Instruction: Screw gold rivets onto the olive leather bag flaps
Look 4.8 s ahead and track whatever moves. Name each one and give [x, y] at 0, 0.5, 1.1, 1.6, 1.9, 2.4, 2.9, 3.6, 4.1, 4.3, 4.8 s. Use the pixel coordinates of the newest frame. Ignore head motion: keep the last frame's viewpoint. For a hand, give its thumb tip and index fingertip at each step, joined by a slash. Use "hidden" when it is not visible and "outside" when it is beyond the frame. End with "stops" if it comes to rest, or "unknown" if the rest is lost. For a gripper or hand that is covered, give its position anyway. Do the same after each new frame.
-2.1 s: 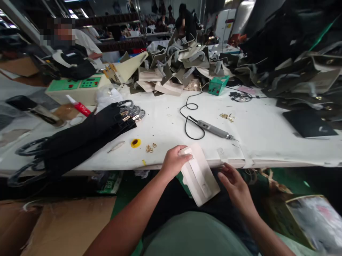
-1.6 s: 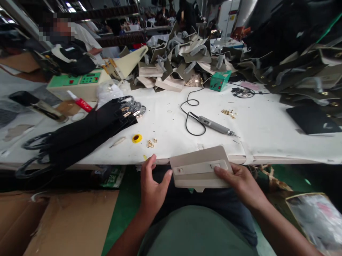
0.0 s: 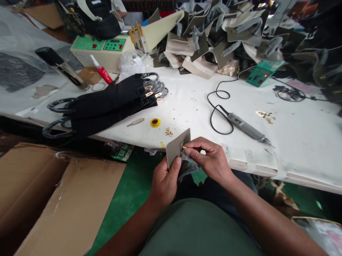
olive leather bag flap with beige lining: [180, 151] [196, 158] [216, 163] [221, 180] [222, 172] [219, 173] [220, 188] [216, 179] stops
gold rivet: [184, 148] [201, 156] hidden hidden hidden hidden hidden hidden hidden hidden hidden
left hand: [180, 159]/[182, 152] [201, 171]/[200, 157] [217, 182]/[214, 156] [219, 159]/[207, 141] [222, 154]/[215, 149] [219, 149]/[217, 145] [218, 160]/[219, 157] [214, 154]/[215, 150] [215, 153]/[216, 149] [215, 153]/[216, 148] [213, 149]/[215, 147]
right hand: [185, 150]/[184, 149] [204, 158]/[202, 158] [215, 176]/[213, 163] [233, 154]/[222, 157] [229, 151]/[221, 155] [222, 146]/[223, 152] [221, 159]/[227, 168] [218, 151]/[222, 157] [218, 149]/[223, 153] [219, 148]/[223, 152] [252, 134]/[249, 131]

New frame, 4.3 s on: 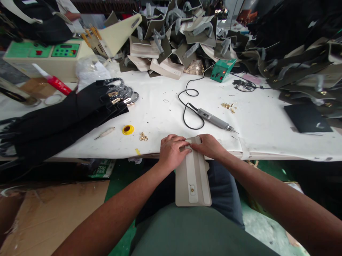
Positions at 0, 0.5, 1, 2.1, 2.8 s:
olive leather bag flap with beige lining: [192, 173] [192, 174] [190, 166] stops
right hand: [192, 144]/[197, 148] [217, 126]/[216, 124] [235, 111]/[233, 111] [243, 109]/[242, 108] [244, 112]/[244, 113]

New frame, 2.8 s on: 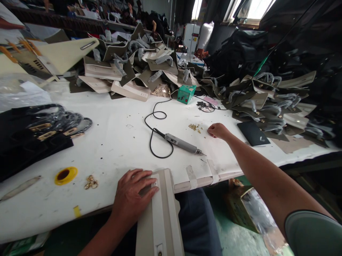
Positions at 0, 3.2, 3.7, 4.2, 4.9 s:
olive leather bag flap with beige lining: [159, 215] hidden hidden [159, 229] [159, 231]
left hand: [154, 186]/[156, 181] [159, 195]/[157, 193] unknown

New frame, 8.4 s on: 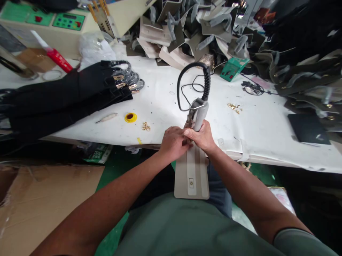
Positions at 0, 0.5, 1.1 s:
olive leather bag flap with beige lining: [191, 169] [192, 168] [194, 147]
grey electric screwdriver: [198, 117] [215, 116] [231, 121]
left hand: [190, 142]/[190, 138] [191, 144]/[191, 140] [195, 152]/[194, 142]
right hand: [181, 131]/[190, 133] [214, 121]/[217, 116] [188, 171]/[183, 163]

